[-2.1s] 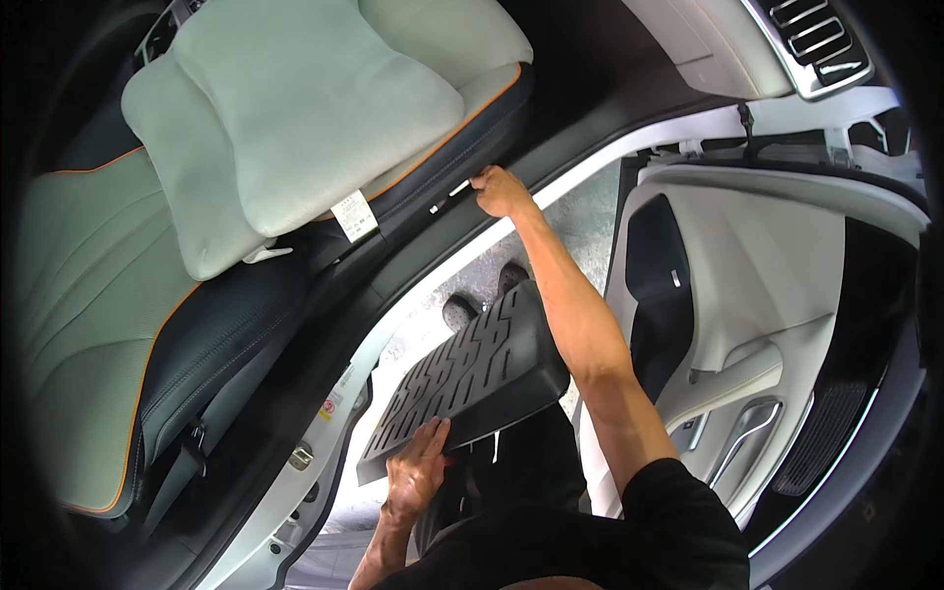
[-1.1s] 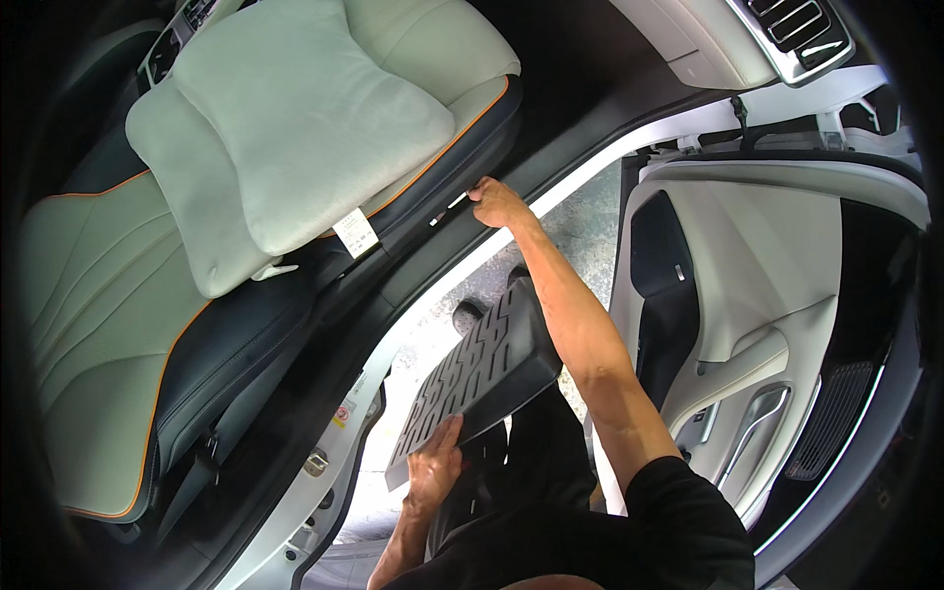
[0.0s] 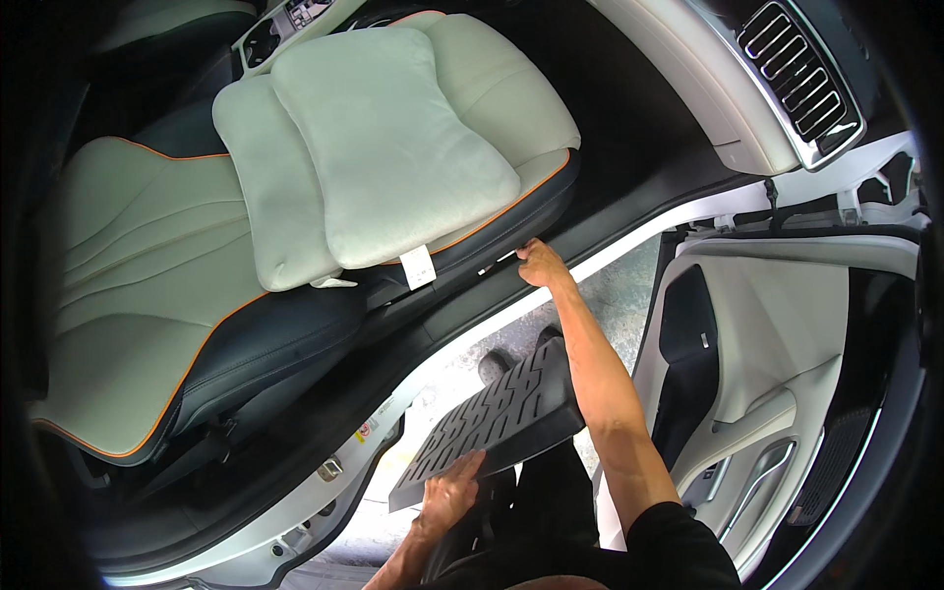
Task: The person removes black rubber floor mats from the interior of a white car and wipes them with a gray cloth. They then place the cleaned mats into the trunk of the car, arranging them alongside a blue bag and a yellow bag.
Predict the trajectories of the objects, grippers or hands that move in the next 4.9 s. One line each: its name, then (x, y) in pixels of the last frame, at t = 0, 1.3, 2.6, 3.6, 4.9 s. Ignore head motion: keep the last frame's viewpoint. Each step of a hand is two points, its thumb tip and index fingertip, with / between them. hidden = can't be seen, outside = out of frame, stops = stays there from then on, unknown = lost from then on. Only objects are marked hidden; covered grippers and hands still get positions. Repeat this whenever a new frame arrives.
gray car seat with orange piping: (265, 243) (272, 226) (260, 248) (239, 244) (257, 238)
left hand: (470, 483)/(481, 451) (487, 465)/(500, 436) (477, 468)/(490, 440) (479, 459)/(493, 427) (486, 451)/(497, 422)
right hand: (522, 263)/(520, 250) (519, 266)/(517, 248) (497, 277)/(505, 251) (494, 281)/(495, 262) (490, 285)/(496, 269)

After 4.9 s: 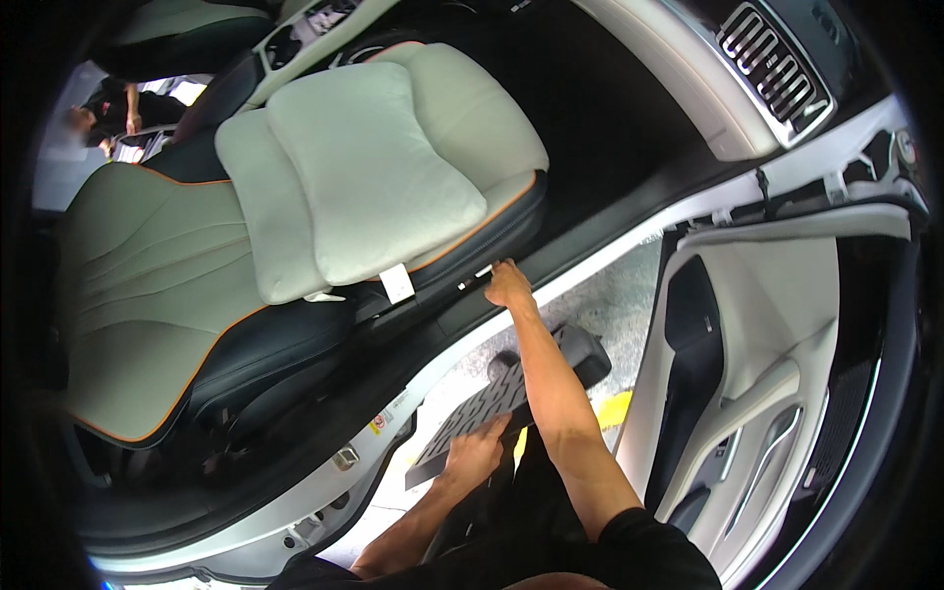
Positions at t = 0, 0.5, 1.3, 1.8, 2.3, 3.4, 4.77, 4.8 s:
black rubber floor mat with orange label: (503, 398) (516, 394) (526, 270) (553, 185) (559, 103) (563, 103) (537, 83) (537, 83)
left hand: (496, 444)/(505, 414) (500, 442)/(509, 409) (399, 302)/(381, 269) (441, 196)/(413, 180) (481, 104)/(470, 99) (530, 126)/(513, 129) (474, 423)/(478, 415) (472, 426)/(476, 418)
right hand: (492, 286)/(497, 270) (489, 287)/(490, 272) (648, 368)/(661, 349) (581, 310)/(581, 301) (608, 213)/(615, 206) (612, 197)/(640, 190) (480, 291)/(474, 292) (477, 290)/(472, 291)

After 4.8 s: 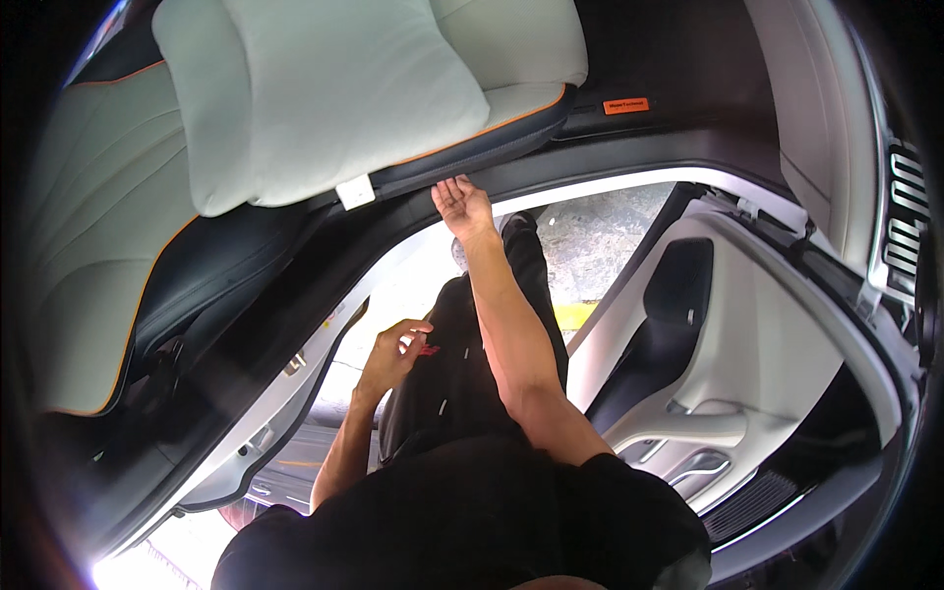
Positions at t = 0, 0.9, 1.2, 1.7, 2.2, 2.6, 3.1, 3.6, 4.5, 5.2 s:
gray car seat with orange piping: (209, 150) (187, 149) (180, 152) (187, 157) (167, 169) (161, 156) (157, 159) (162, 167) (167, 175) (184, 152)
left hand: (422, 337)/(428, 328) (391, 363)/(399, 356) (387, 372)/(395, 365) (380, 381)/(386, 371) (209, 396)/(188, 379) (154, 366)/(126, 376) (152, 354)/(121, 389) (167, 375)/(130, 384) (129, 417)/(129, 406) (98, 403)/(103, 387)
right hand: (460, 177)/(454, 176) (493, 158)/(465, 160) (511, 152)/(481, 166) (512, 146)/(487, 159) (535, 137)/(497, 146) (546, 142)/(505, 143) (535, 132)/(495, 127) (531, 130)/(495, 132) (538, 122)/(504, 120) (539, 116)/(503, 127)

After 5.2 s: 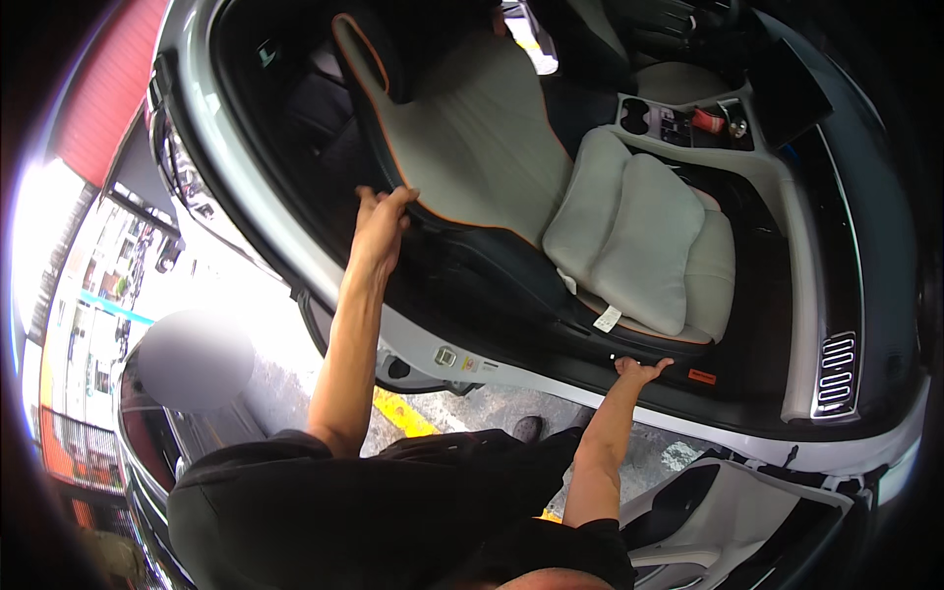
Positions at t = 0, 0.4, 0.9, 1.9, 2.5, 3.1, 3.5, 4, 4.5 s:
white car door with gray inner panel: (730, 538) (730, 538) (730, 538) (730, 538) (730, 538) (730, 538) (730, 538) (730, 538) outside
left hand: (415, 194)/(371, 192) (400, 182)/(367, 182) (394, 184)/(360, 171) (374, 188)/(360, 167) (378, 195)/(350, 175) (426, 210)/(380, 174) (404, 459)/(421, 457) (322, 428)/(329, 427) (302, 458)/(309, 459)
right hand: (670, 357)/(640, 356) (673, 355)/(644, 357) (669, 354)/(650, 342) (671, 357)/(630, 376) (679, 358)/(657, 349) (641, 400)/(629, 394) (451, 588)/(451, 589) outside outside

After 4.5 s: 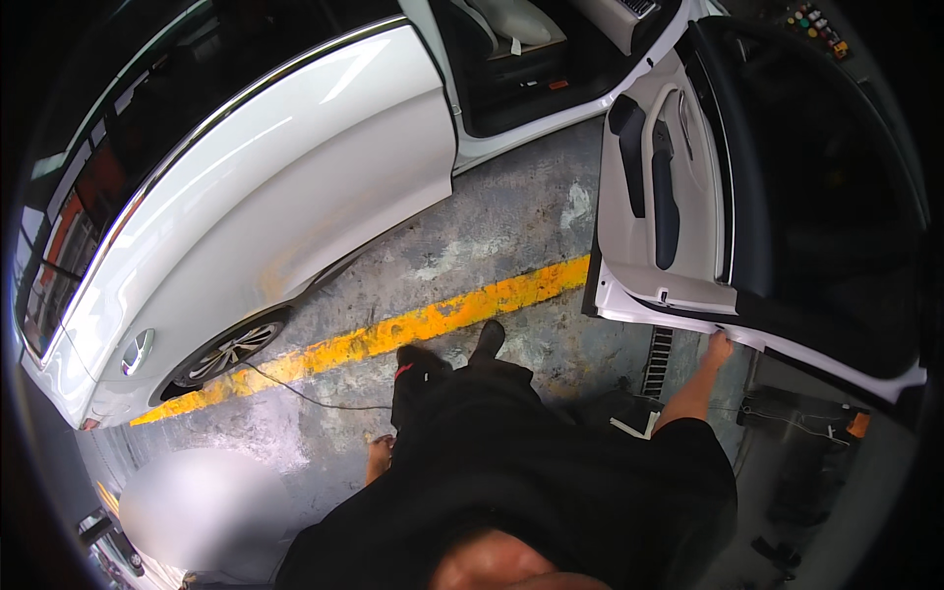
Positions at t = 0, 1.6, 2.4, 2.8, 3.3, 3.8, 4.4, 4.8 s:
left hand: (389, 431)/(391, 427) (294, 559)/(295, 553) (210, 563)/(211, 559) (183, 547)/(184, 543) (112, 513)/(114, 510) (86, 466)/(89, 463) unknown
right hand: (721, 330)/(720, 327) (184, 509)/(180, 498) (165, 480)/(172, 478) (113, 491)/(115, 485) (112, 444)/(114, 444) (60, 389)/(63, 386) (56, 365)/(59, 366) (35, 284)/(39, 284)

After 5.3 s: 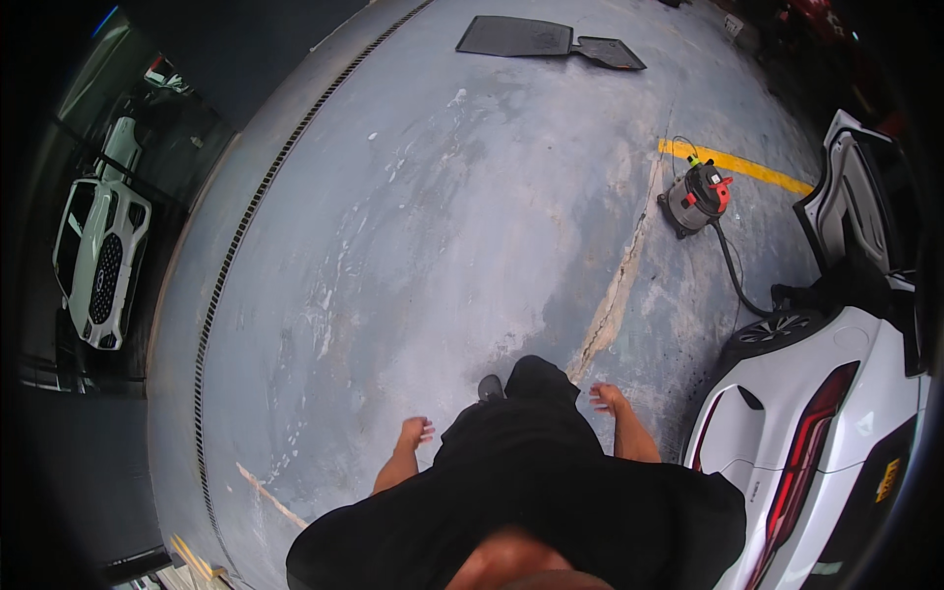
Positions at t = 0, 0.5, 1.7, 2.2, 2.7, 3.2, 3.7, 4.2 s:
gray cloth: hidden hidden (537, 34) (537, 34) (541, 40) (502, 32) (464, 40) (481, 23)
left hand: (428, 417)/(432, 419) (419, 229)/(421, 232) (436, 39)/(435, 46) (445, 44)/(444, 49) (450, 56)/(447, 57) stops
right hand: (594, 385)/(591, 386) (580, 281)/(577, 285) (543, 61)/(555, 68) (523, 29)/(533, 26) (536, 46)/(541, 42) (503, 37)/(501, 35) (466, 50)/(466, 48) (477, 36)/(478, 34)

